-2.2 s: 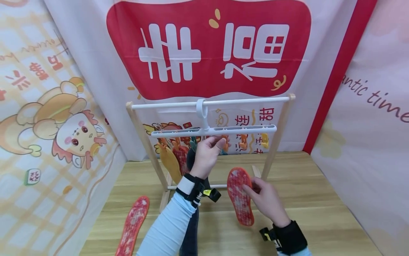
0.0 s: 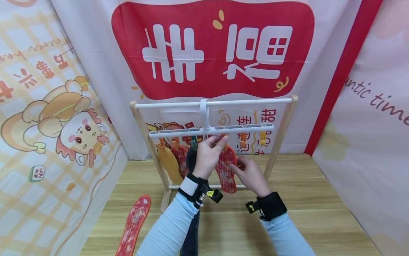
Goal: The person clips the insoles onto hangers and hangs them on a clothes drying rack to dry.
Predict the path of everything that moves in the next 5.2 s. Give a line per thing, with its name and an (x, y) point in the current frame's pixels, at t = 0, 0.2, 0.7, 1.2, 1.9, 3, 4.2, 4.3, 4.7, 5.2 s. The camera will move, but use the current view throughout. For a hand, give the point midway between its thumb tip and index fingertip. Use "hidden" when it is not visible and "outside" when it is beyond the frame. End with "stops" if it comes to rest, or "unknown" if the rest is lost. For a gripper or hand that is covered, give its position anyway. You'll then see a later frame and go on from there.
red patterned insole: (226, 169) (228, 166) (227, 167) (212, 161) stops
red patterned insole: (134, 226) (134, 226) (134, 226) (134, 226) (134, 226) (135, 221) (136, 223) (136, 223) (136, 219) (161, 202)
left hand: (223, 135) (223, 136) (218, 140) (202, 152) (174, 189) (134, 205) (136, 203) (135, 203) (136, 195) (155, 181)
right hand: (226, 162) (227, 161) (229, 164) (243, 179) (257, 198) (258, 215) (257, 182) (256, 177) (250, 152) (242, 131)

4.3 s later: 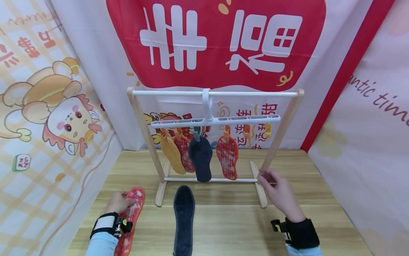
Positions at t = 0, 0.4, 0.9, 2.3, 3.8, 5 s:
red patterned insole: (130, 217) (130, 213) (159, 198) (235, 176) (238, 166) (242, 157)
white clip hanger: (212, 122) (212, 122) (212, 122) (205, 122) stops
left hand: (129, 196) (131, 188) (151, 176) (226, 158) (232, 146) (213, 163)
right hand: (256, 173) (251, 148) (245, 126) (235, 127) (236, 127) (238, 134)

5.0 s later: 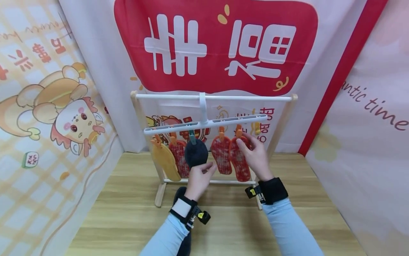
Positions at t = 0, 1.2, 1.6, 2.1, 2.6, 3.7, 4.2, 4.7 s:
dark navy insole: (183, 224) (183, 224) (183, 224) (184, 219) (184, 219) (190, 212) (203, 198) (213, 196)
left hand: (212, 163) (172, 201) (171, 201) (173, 197) (177, 198) (182, 190) (192, 184) (202, 182)
right hand: (236, 135) (261, 182) (260, 193) (259, 200) (264, 202) (265, 156) (255, 127) (250, 125)

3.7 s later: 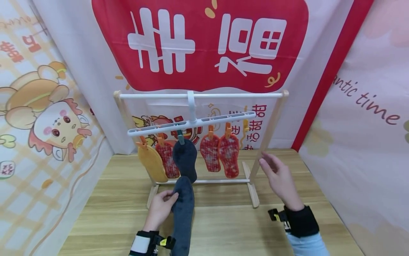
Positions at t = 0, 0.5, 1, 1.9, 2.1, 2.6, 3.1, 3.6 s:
dark navy insole: (183, 214) (195, 200) (205, 198) (236, 181) (237, 180) (243, 178) (246, 175) (246, 169)
left hand: (174, 192) (184, 186) (194, 184) (227, 167) (230, 165) (233, 163) (236, 159) (235, 158)
right hand: (258, 156) (247, 126) (241, 123) (237, 135) (238, 136) stops

